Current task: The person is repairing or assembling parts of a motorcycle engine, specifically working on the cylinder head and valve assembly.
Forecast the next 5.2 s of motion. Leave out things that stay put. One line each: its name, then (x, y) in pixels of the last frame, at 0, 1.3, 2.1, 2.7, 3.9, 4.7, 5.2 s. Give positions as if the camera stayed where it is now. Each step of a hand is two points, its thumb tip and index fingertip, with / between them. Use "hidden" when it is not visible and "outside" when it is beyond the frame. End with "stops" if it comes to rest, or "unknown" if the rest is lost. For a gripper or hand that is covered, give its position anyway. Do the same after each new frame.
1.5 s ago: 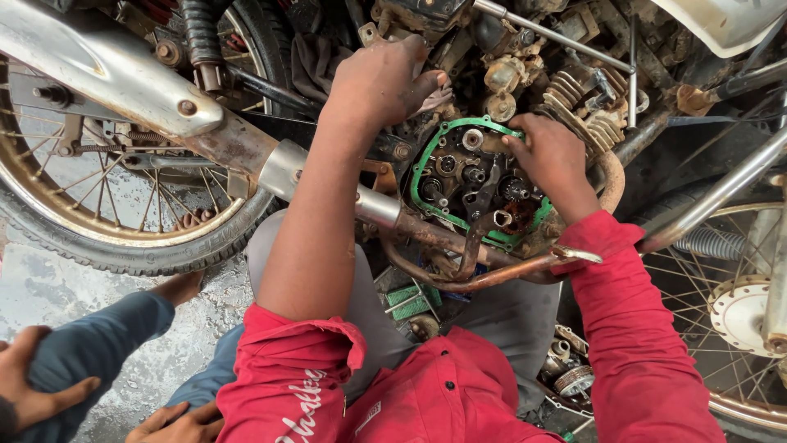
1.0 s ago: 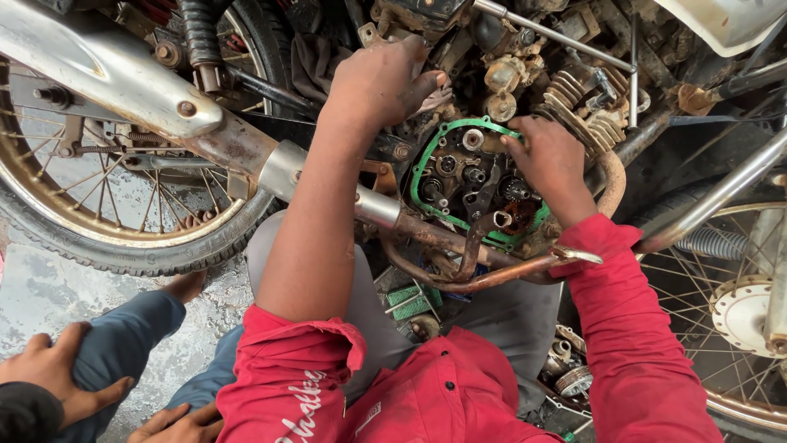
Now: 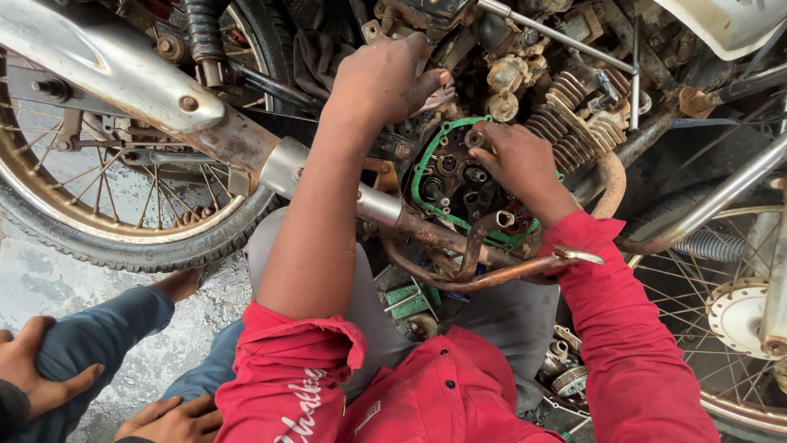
small silver metal ring washer: (475, 139) hidden (592, 355) (574, 306) (544, 284) stops
left hand: (443, 78)/(418, 55) (454, 99)/(439, 78) (486, 184)/(468, 147) (489, 188)/(473, 150) (507, 184)/(492, 146) (559, 172)/(516, 186) (562, 171)/(534, 171)
right hand: (471, 153)/(478, 128) (588, 339)/(580, 361) (611, 354)/(604, 345) (582, 309)/(583, 299) (569, 316)/(570, 308) (592, 205)/(635, 178) (606, 172)/(623, 159)

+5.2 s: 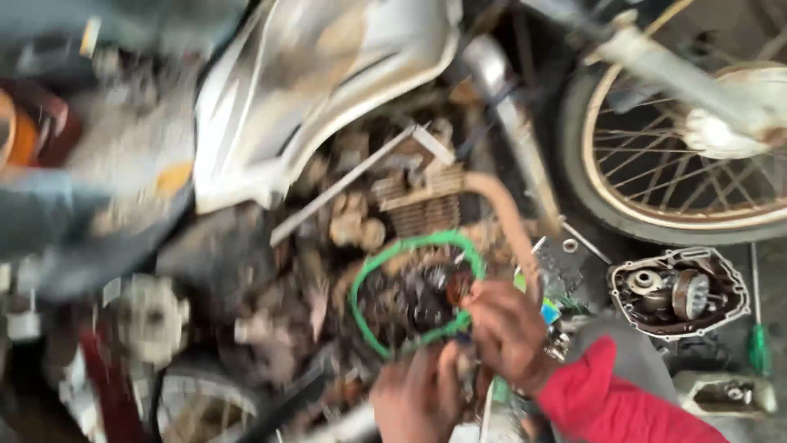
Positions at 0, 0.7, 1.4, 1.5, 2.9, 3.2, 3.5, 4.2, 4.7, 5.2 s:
left hand: (450, 350)/(440, 357) (438, 357)/(427, 377) unknown
right hand: (475, 312)/(473, 300) outside/(686, 350) outside outside unknown

